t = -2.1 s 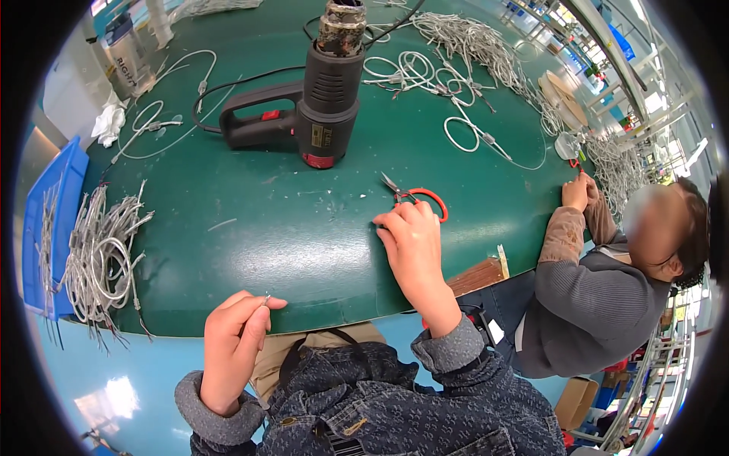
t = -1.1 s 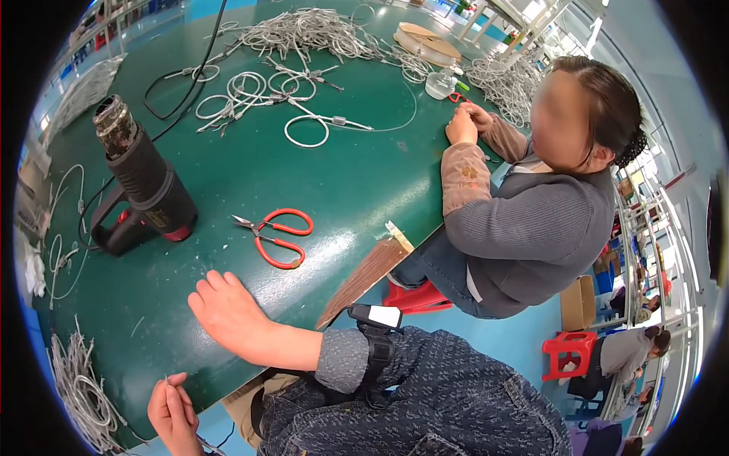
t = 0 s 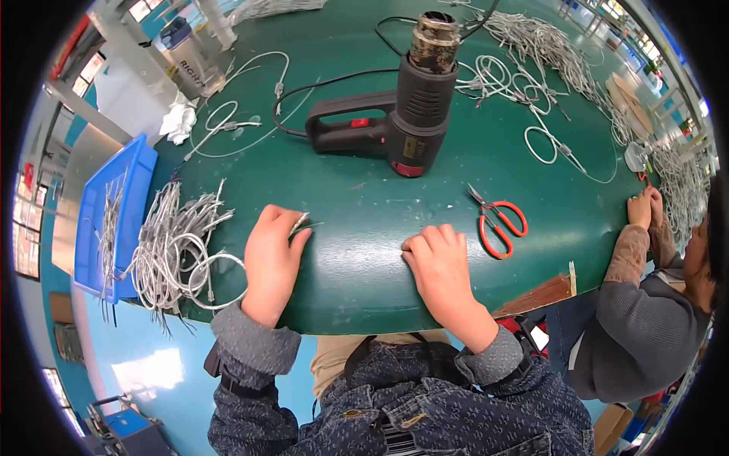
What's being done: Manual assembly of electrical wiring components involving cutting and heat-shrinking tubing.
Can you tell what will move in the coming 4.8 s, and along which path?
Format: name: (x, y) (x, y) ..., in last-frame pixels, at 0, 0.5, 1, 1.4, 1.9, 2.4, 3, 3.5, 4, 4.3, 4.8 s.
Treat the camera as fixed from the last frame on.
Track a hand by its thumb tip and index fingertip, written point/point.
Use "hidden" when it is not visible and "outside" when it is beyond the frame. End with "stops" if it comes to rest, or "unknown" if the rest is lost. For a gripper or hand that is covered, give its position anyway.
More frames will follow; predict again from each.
silver braided cable with stripped wire ends: (219, 258) (233, 256) (246, 288) (275, 327) (286, 346) (276, 360) (356, 401) (208, 364) (245, 343) (243, 346) (244, 356)
left hand: (305, 230)/(301, 221) (339, 241)/(332, 232) (360, 261)/(357, 254) (365, 303)/(367, 298) (368, 316)/(374, 315) (374, 325)/(376, 322) (365, 321)/(383, 328) (220, 363)/(217, 355) (358, 281)/(352, 274) (359, 288)/(352, 280) (363, 305)/(357, 298)
right hand: (411, 255)/(411, 248) (451, 242)/(451, 230) (402, 268)/(398, 256) (383, 299)/(379, 285) (388, 307)/(389, 303) unknown

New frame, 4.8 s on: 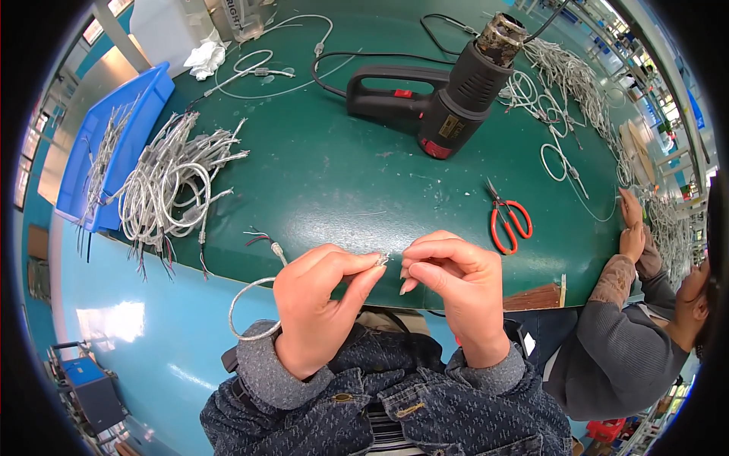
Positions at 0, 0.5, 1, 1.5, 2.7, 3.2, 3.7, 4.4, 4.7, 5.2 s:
silver braided cable with stripped wire ends: (231, 309) (239, 314) (238, 315) (236, 315) (231, 319) (239, 317) (248, 318) (247, 320) (244, 320) (246, 308)
left hand: (374, 270)/(372, 260) (376, 278)/(372, 270) (381, 279)/(376, 269) (386, 283)/(382, 274) (384, 282)/(382, 272) (388, 286)/(385, 275) (381, 284)/(381, 270) (376, 285)/(378, 272) (376, 286)/(378, 274) (384, 289)/(386, 278)
right hand: (411, 266)/(410, 254) (408, 269)/(404, 263) (406, 270)/(401, 265) (406, 270)/(401, 268) (402, 271)/(407, 266) (406, 274)/(408, 268) (403, 272)/(403, 268) (401, 277)/(405, 268) (403, 272)/(406, 273) (403, 281)/(405, 278)

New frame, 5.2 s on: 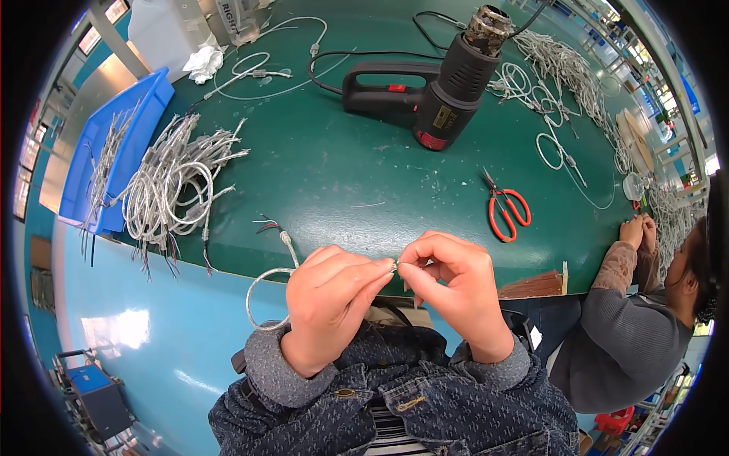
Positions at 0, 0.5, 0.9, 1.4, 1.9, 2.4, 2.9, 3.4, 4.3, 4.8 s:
silver braided cable with stripped wire ends: (248, 299) (251, 302) (240, 302) (247, 285) (249, 288) (256, 290) (275, 284) (373, 337) (367, 331) (365, 318)
left hand: (383, 277)/(385, 264) (359, 268)/(361, 256) (342, 261)/(339, 249) (369, 252)/(366, 239) (363, 258)/(362, 250) (361, 264)/(358, 257) (371, 268)/(367, 264) (373, 269)/(369, 262) (378, 266)/(373, 260) (380, 265)/(375, 255)
right hand: (402, 268)/(404, 265) (428, 240)/(422, 233) (433, 222)/(432, 214) (389, 249)/(395, 237) (380, 248)/(388, 243) (378, 252)/(387, 246) (375, 249)/(382, 254) (377, 250)/(384, 258) (388, 248)/(386, 259) (397, 255)/(391, 254)

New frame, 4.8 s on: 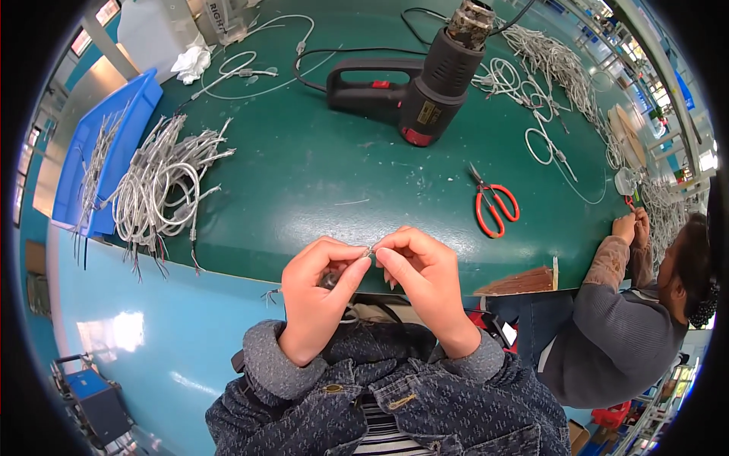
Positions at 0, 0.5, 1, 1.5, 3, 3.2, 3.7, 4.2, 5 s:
silver braided cable with stripped wire ends: (351, 316) (331, 288) (323, 315) (276, 303) (379, 297) (373, 303) (373, 298) (365, 335) (355, 343)
left hand: (365, 263)/(360, 253) (363, 271)/(362, 261) (325, 274)/(321, 265) (273, 253)/(267, 237) (378, 249)/(371, 235) (382, 252)/(378, 235) (382, 256)/(383, 239) (367, 250)/(372, 241) unknown
right hand: (382, 253)/(377, 252) (381, 260)/(379, 259) (418, 220)/(420, 211) (408, 217)/(413, 214) (407, 231)/(404, 223) (410, 228)/(405, 218) (402, 234)/(397, 226) (418, 221)/(423, 216) (394, 242)/(397, 236)

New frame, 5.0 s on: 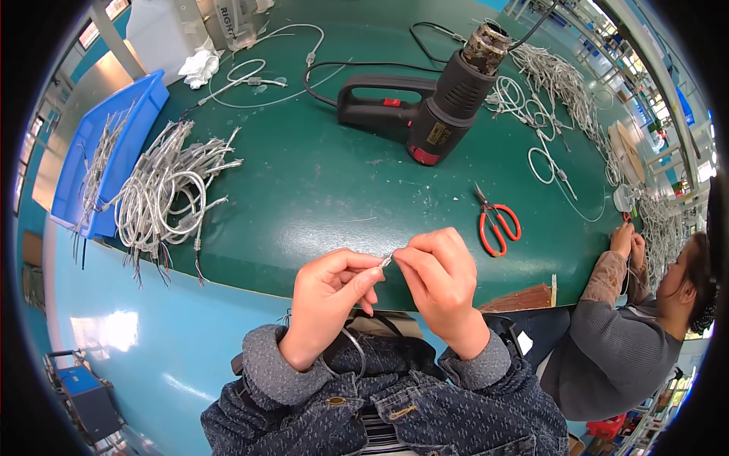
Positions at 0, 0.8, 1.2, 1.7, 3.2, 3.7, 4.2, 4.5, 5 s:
right hand: (401, 259)/(404, 254) (398, 266)/(401, 259) (393, 267)/(398, 261) (393, 277)/(397, 274) (392, 278)/(395, 279) (399, 276)/(392, 280) (391, 290)/(385, 295) (387, 281)/(384, 284) (415, 242)/(415, 234)

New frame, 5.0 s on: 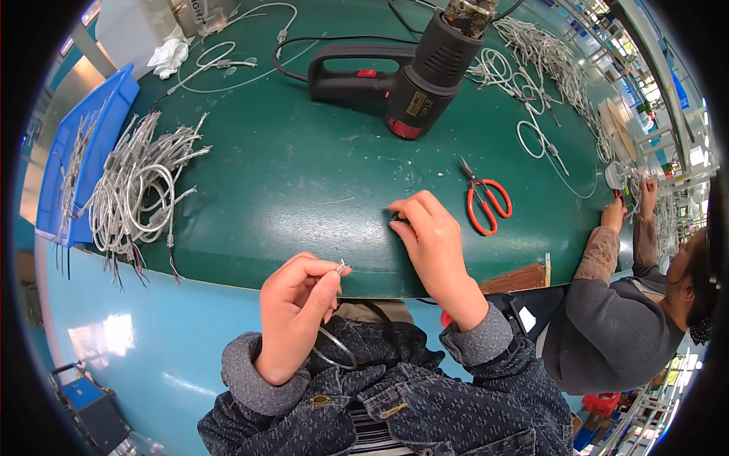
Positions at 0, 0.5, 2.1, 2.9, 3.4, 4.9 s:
silver braided cable with stripped wire ends: (349, 356) (354, 355) (346, 336) (355, 334) (346, 321) (327, 305)
left hand: (331, 275)/(339, 273) (333, 279)/(340, 275) (339, 288)/(338, 280) (337, 287)/(338, 281) (319, 284)/(325, 277) (326, 309)/(311, 303)
right hand: (398, 223)/(397, 215) (392, 237)/(395, 235) (362, 265)/(358, 268) (367, 266)/(357, 258) (413, 224)/(412, 214) (343, 302)/(340, 297)

